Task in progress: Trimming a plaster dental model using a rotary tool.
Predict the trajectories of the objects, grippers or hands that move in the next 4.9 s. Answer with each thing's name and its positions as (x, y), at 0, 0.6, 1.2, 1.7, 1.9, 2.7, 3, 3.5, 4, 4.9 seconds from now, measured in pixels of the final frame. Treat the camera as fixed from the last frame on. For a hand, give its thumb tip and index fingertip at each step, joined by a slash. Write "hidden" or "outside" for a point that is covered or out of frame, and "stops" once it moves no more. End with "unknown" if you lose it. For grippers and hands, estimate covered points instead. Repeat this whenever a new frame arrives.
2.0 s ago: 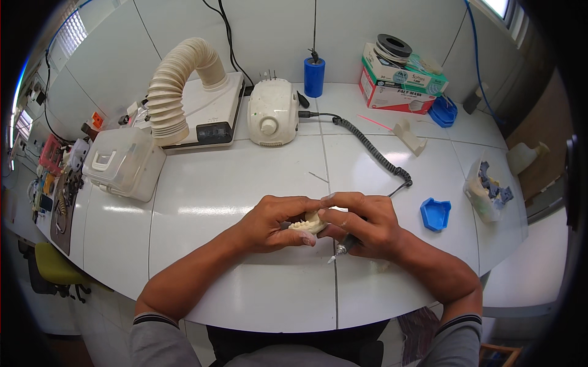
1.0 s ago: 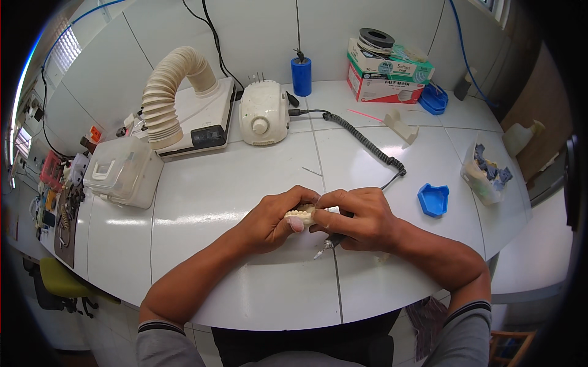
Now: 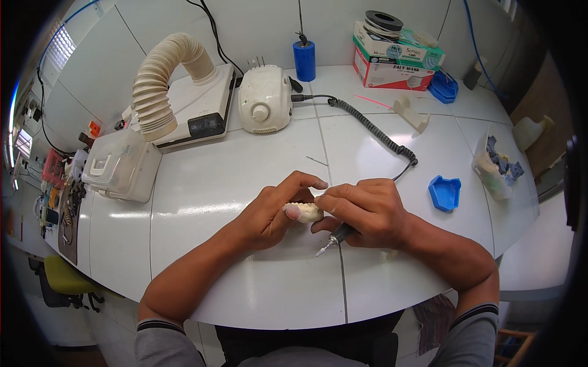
cream plaster dental model: (305, 211) (306, 214) (309, 204) (306, 205) (310, 196) (286, 162) (283, 162) (284, 171) (283, 175) (289, 182)
black corded rotary handpiece: (344, 232) (336, 238) (347, 221) (342, 221) (344, 211) (376, 153) (377, 156) (369, 149) (368, 163) (342, 182)
left hand: (301, 203)/(320, 184) (303, 200)/(319, 188) (296, 201)/(319, 183) (303, 208)/(321, 196) (311, 207)/(323, 187) (319, 190)/(287, 148) (317, 188)/(283, 149) (316, 201)/(288, 162) (314, 198)/(287, 168) (310, 196)/(289, 178)
right hand: (326, 221)/(324, 205) (315, 230)/(323, 215) (322, 213)/(333, 197) (329, 208)/(323, 196) (330, 203)/(329, 190) (362, 146)/(378, 150) (368, 150)/(380, 151) (348, 158)/(374, 160) (346, 168)/(370, 168) (341, 188)/(350, 184)

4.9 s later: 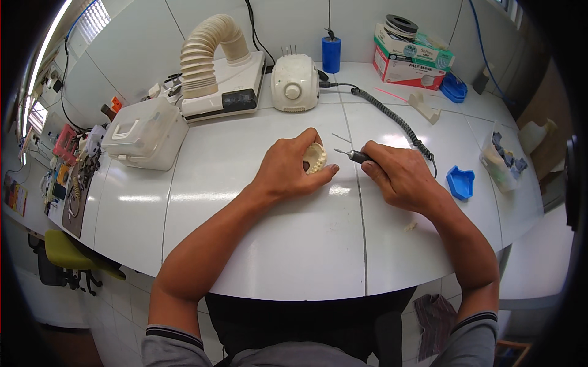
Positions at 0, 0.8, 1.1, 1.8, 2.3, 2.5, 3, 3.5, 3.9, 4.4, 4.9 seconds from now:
cream plaster dental model: (315, 157) (323, 168) (322, 166) (327, 193) (329, 196) (329, 196) (321, 168) (318, 152) (322, 157) (329, 180) (330, 176)
black corded rotary handpiece: (366, 159) (360, 166) (360, 164) (374, 183) (377, 186) (378, 188) (370, 162) (366, 146) (372, 140) (387, 154) (396, 147)
left hand: (335, 171)/(315, 154) (332, 174)/(317, 156) (332, 172)/(316, 155) (341, 194)/(319, 181) (346, 198)/(322, 186) (347, 198)/(322, 186) (338, 172)/(319, 164) (340, 157)/(314, 151) (350, 167)/(319, 156) (355, 191)/(324, 176) (361, 183)/(325, 171)
right hand: (364, 163)/(372, 162) (354, 170)/(371, 171) (356, 167)/(373, 170) (367, 186)/(387, 190) (370, 191)/(390, 192) (370, 193)/(389, 193) (367, 166)/(377, 172) (356, 141)/(366, 152) (368, 124)/(379, 160) (383, 146)/(395, 170) (392, 135)/(405, 163)

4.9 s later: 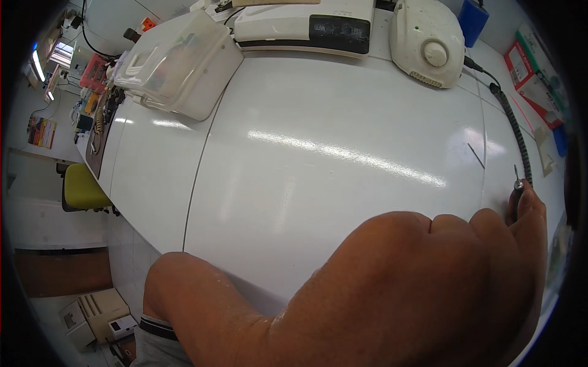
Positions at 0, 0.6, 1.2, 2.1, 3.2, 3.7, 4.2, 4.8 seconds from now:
cream plaster dental model: (443, 203) (447, 198) (438, 200) (435, 200) hidden (433, 195) (433, 196) (439, 195)
black corded rotary handpiece: (516, 198) (505, 203) (482, 218) (479, 220) (474, 215) (474, 214) (474, 215) (486, 208)
left hand: (489, 269)/(464, 234) (455, 206)/(442, 180) (445, 203)/(436, 179) (439, 206)/(433, 178) unknown
right hand: (523, 186)/(512, 218) (514, 205)/(509, 213) (485, 221)/(490, 230) (479, 222)/(488, 233) (476, 222)/(487, 232) (475, 220)/(486, 231) (474, 222)/(485, 231) (487, 213)/(494, 221)

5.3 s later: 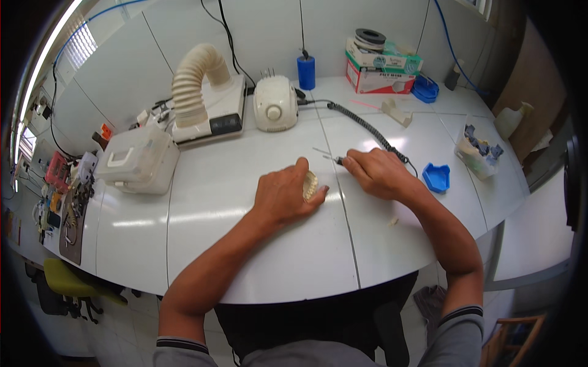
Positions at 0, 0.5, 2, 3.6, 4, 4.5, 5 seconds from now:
cream plaster dental model: (311, 184) (303, 164) (302, 179) (302, 186) stops
black corded rotary handpiece: (345, 162) (350, 150) (332, 170) (332, 177) stops
left hand: (323, 190)/(300, 176) (320, 174)/(299, 153) (317, 181)/(295, 168) (320, 186)/(296, 176) stops
right hand: (346, 160)/(353, 169) (350, 153)/(356, 156) (328, 172)/(345, 171) (330, 179)/(348, 179) stops

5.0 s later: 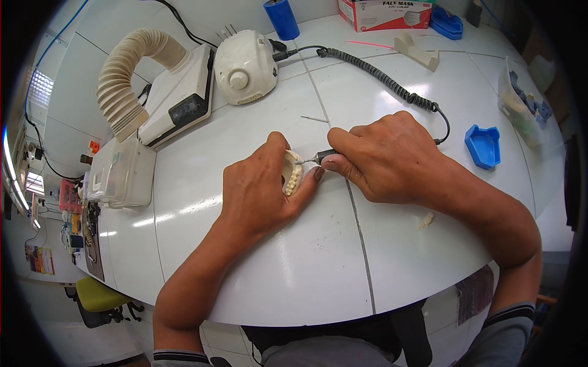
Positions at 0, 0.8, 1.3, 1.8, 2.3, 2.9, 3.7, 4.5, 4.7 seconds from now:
left hand: (318, 170)/(283, 160) (320, 170)/(284, 161) (320, 170)/(284, 159) (321, 169)/(284, 160) (320, 170)/(283, 161) (316, 170)/(284, 158) (312, 170)/(283, 159) (306, 167)/(282, 158) (306, 167)/(282, 158)

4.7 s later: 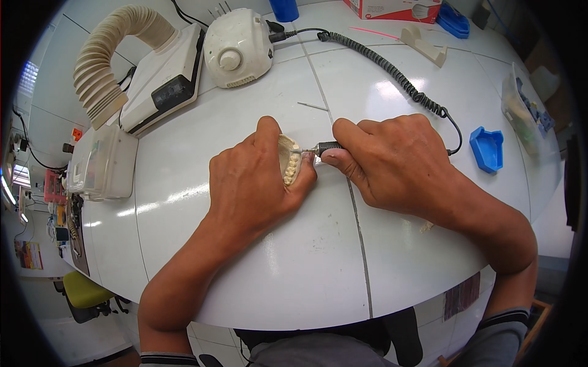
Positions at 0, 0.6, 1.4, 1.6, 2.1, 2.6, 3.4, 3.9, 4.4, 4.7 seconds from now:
cream plaster dental model: (289, 160) (288, 159) (288, 159) (290, 158) (289, 159) (289, 160) (283, 184) (295, 199) (296, 205) (297, 204)
black corded rotary handpiece: (334, 148) (332, 149) (334, 149) (335, 148) (336, 147) (334, 151) (355, 155) (373, 156) stops
left hand: (300, 159)/(274, 147) (305, 159)/(273, 152) (306, 159)/(273, 152) (300, 159)/(274, 148) (301, 158)/(274, 149) (300, 160)/(275, 149) (315, 191)/(278, 167) (322, 209)/(286, 176) (321, 216)/(286, 180) (321, 216)/(287, 181)
right hand: (330, 156)/(359, 151) (330, 156)/(358, 151) (329, 157)/(360, 151) (330, 157)/(362, 150) (330, 154)/(362, 148) (329, 159)/(359, 154) (348, 157)/(374, 160) (361, 160)/(391, 162) stops

